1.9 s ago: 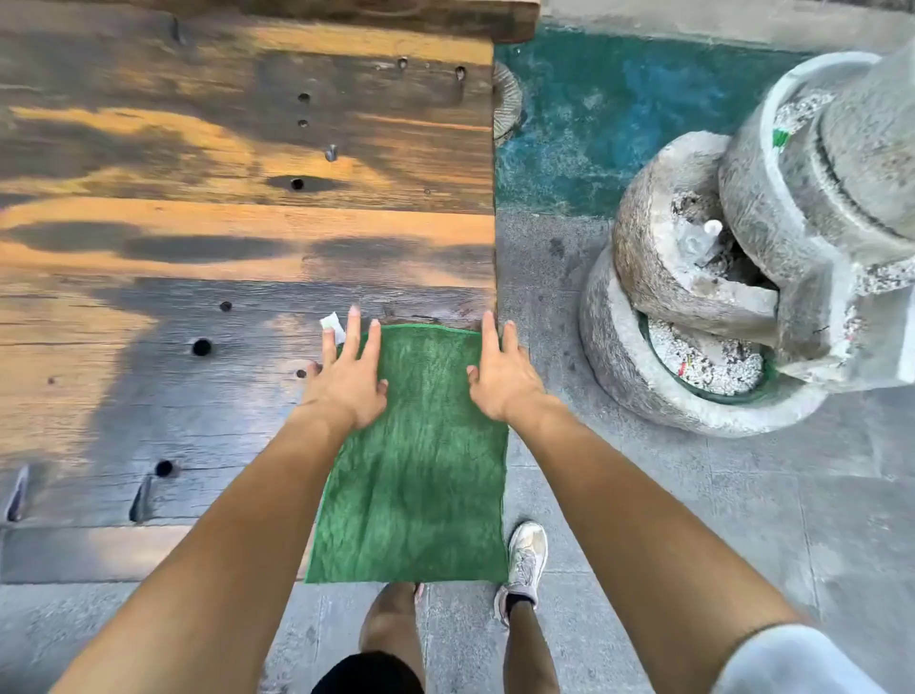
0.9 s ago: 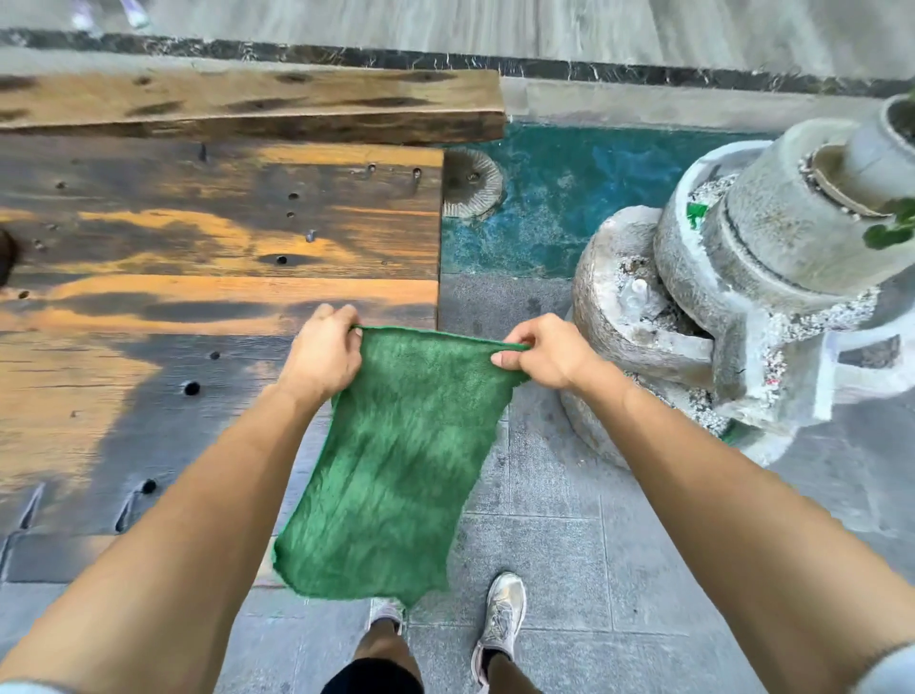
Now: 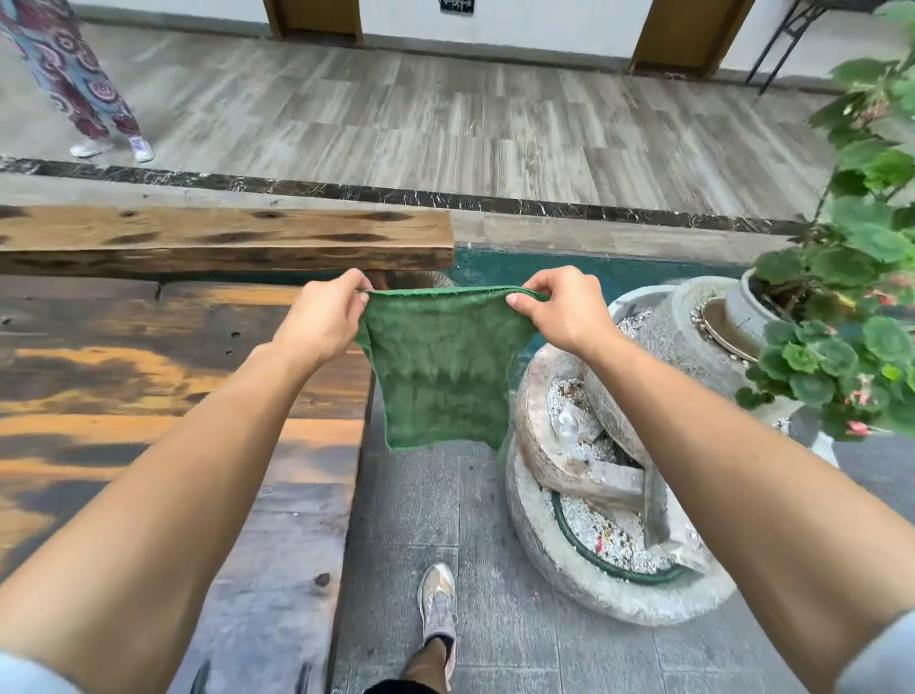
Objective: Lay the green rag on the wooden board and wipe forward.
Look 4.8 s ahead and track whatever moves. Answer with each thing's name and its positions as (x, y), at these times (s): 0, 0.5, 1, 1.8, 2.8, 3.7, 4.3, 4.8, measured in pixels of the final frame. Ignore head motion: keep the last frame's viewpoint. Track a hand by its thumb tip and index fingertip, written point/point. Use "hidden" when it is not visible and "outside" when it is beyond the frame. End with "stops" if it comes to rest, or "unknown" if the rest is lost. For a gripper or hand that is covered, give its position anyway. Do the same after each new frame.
green rag: (445, 368) (450, 276) (452, 211) (446, 152) (426, 195) (427, 211) (421, 210) (426, 216)
left hand: (358, 294)/(362, 294) (384, 228)/(381, 231) (414, 181)/(391, 190) (417, 142)/(395, 137) (390, 222)/(394, 224) (440, 219)/(420, 212) (424, 208)/(402, 210) (432, 215)/(416, 226)
right hand: (509, 293)/(518, 299) (496, 230)/(505, 229) (498, 164)/(508, 173) (493, 126)/(493, 128) (461, 220)/(460, 227) (451, 213)/(445, 211) (427, 206)/(412, 203) (430, 214)/(413, 207)

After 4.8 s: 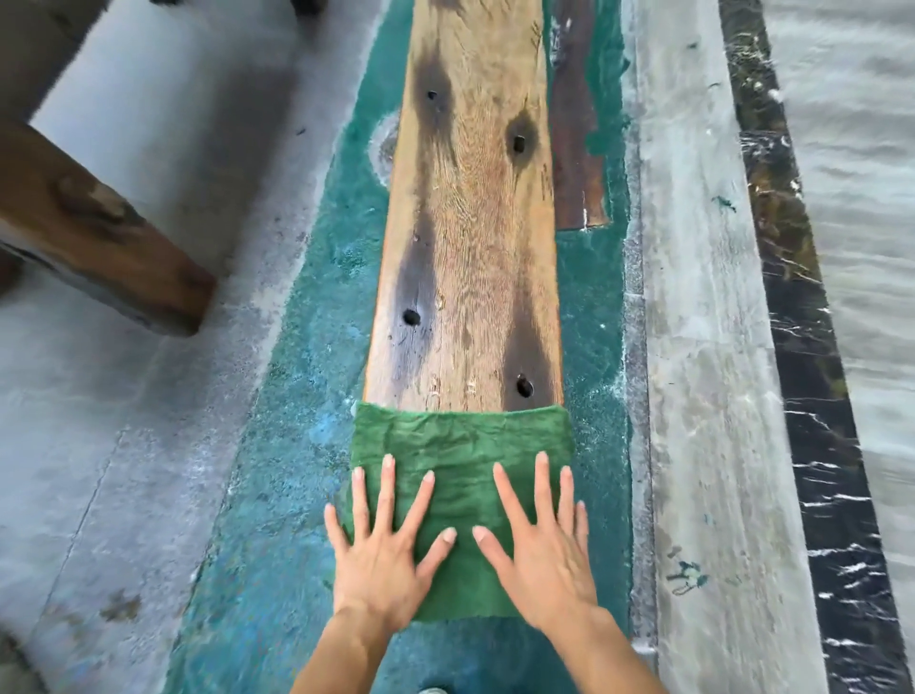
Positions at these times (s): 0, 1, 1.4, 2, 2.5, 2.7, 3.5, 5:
green rag: (462, 508) (434, 504) (416, 497) (420, 495) (421, 437) (423, 410) (425, 338) (434, 256)
left hand: (452, 530)/(429, 468) (412, 523)/(400, 475) (393, 517)/(381, 468) (404, 511)/(392, 460) (406, 449)/(392, 404) (407, 419)/(392, 376) (413, 341)/(399, 302) (423, 257)/(411, 225)
right hand: (478, 523)/(504, 460) (437, 521)/(470, 462) (417, 516)/(452, 458) (422, 508)/(455, 451) (423, 444)/(456, 397) (423, 414)/(455, 369) (429, 338)/(461, 300) (438, 258)/(469, 225)

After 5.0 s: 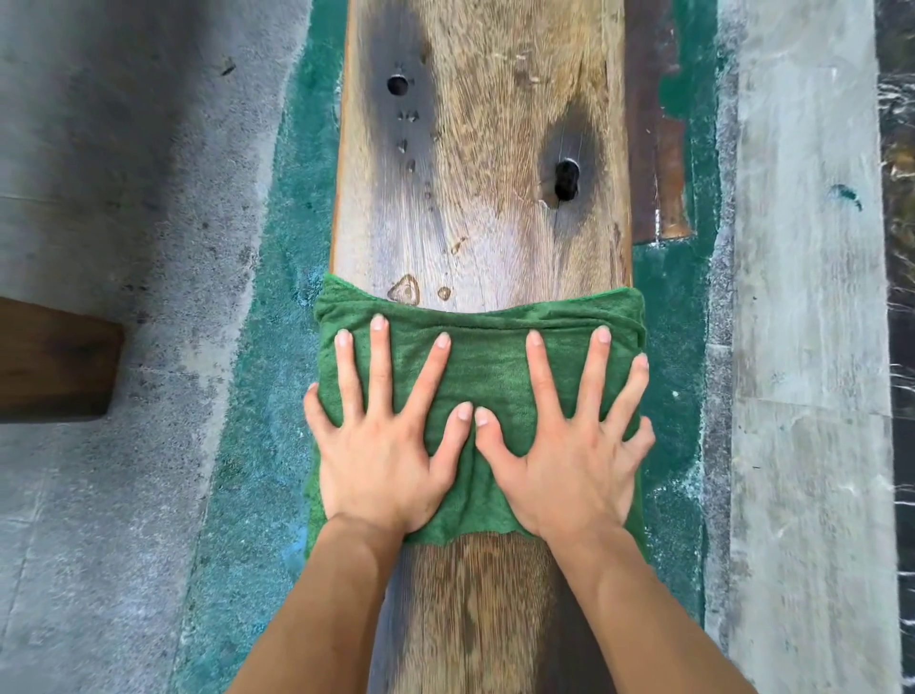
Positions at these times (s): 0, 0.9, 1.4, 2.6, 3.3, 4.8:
green rag: (478, 408) (476, 284) (477, 245) (481, 120) (483, 73) outside
left hand: (458, 410)/(434, 339) (457, 289)/(434, 222) (460, 249)/(437, 185) (460, 125)/(440, 64) (463, 74)/(444, 22) outside
right hand: (485, 412)/(541, 338) (483, 287)/(536, 221) (484, 239)/(539, 182) (484, 112)/(540, 56) (486, 70)/(541, 17) outside

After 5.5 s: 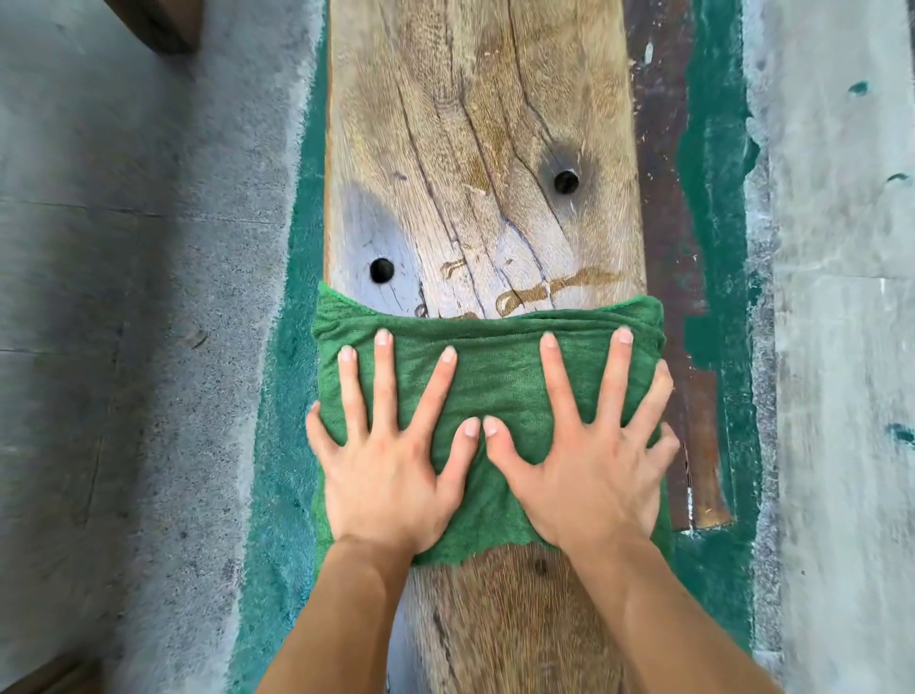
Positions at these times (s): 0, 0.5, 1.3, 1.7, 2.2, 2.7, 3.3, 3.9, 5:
green rag: (488, 422) (489, 387) (486, 313) (482, 258) (481, 215) (478, 173) (481, 115) (477, 80) outside
left hand: (466, 425)/(440, 355) (466, 392)/(440, 323) (462, 320)/(438, 251) (460, 265)/(438, 197) (463, 210)/(438, 154) (464, 172)/(440, 116) (465, 111)/(443, 59) (463, 74)/(440, 23) outside
right hand: (497, 414)/(559, 340) (496, 382)/(556, 309) (493, 309)/(548, 238) (493, 256)/(548, 191) (491, 208)/(544, 151) (490, 165)/(546, 101) (489, 110)/(546, 48) (488, 73)/(544, 12) outside

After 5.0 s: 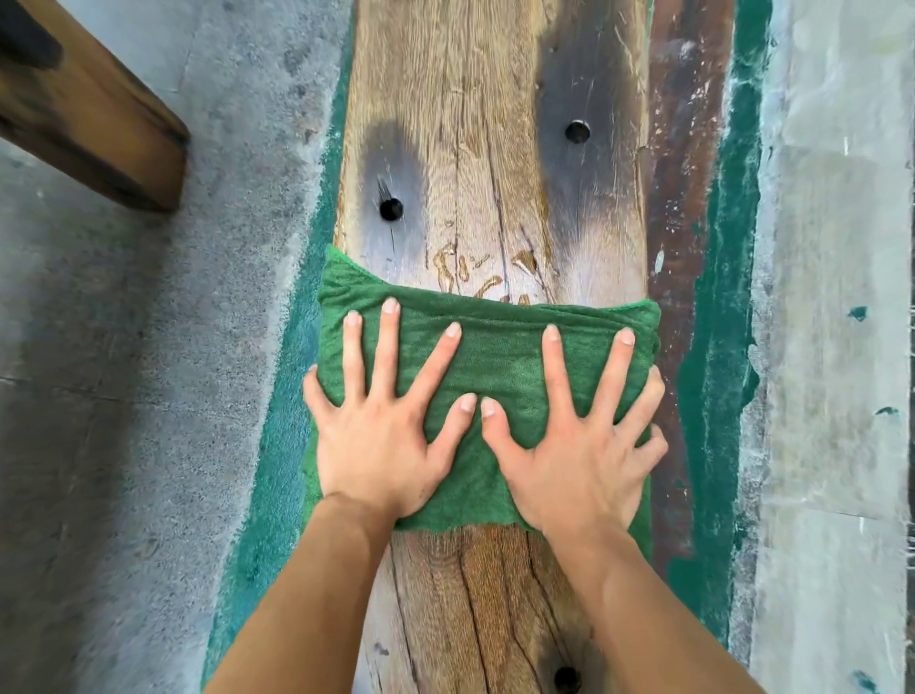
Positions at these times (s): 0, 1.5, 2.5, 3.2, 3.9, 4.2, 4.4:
green rag: (483, 402) (490, 220) (496, 108) (498, 42) outside outside outside
left hand: (466, 397)/(448, 327) (473, 216)/(456, 155) (479, 105)/(463, 46) (484, 34)/outside outside outside outside
right hand: (495, 400)/(560, 331) (500, 212)/(561, 158) (505, 97)/(567, 48) (508, 36)/outside outside outside outside

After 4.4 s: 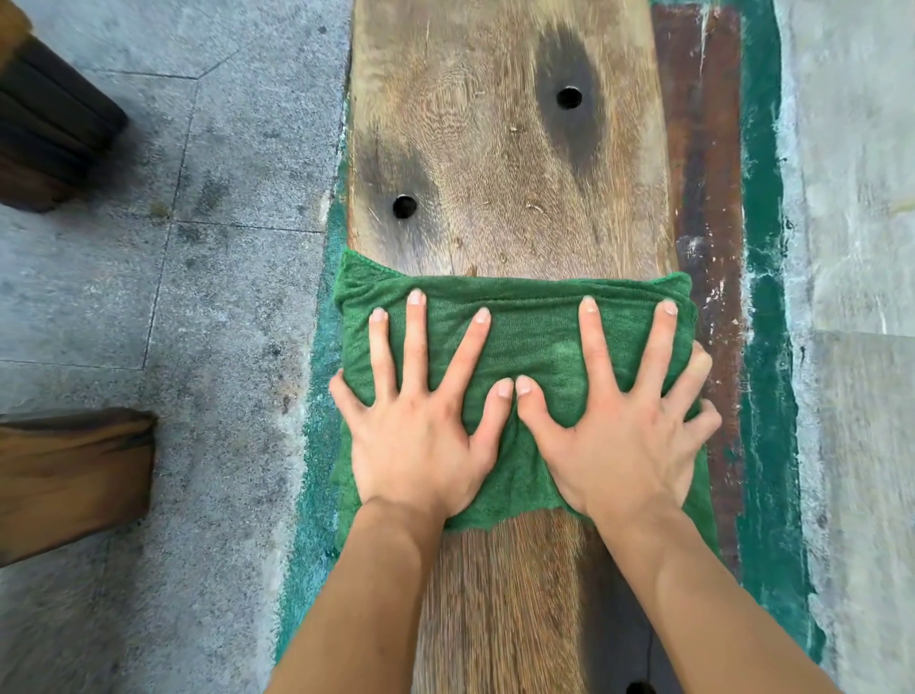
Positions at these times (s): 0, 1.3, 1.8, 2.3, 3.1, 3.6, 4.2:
green rag: (515, 388) (544, 225) (538, 194) (533, 132) (522, 40) (519, 39) (529, 130)
left hand: (501, 386)/(475, 315) (529, 213)/(495, 157) (525, 184)/(493, 135) (517, 127)/(490, 76) (514, 32)/outside outside (506, 121)/(466, 60)
right hand: (527, 377)/(594, 305) (550, 219)/(597, 157) (547, 187)/(596, 127) (543, 122)/(590, 74) (535, 30)/outside outside (548, 144)/(590, 86)

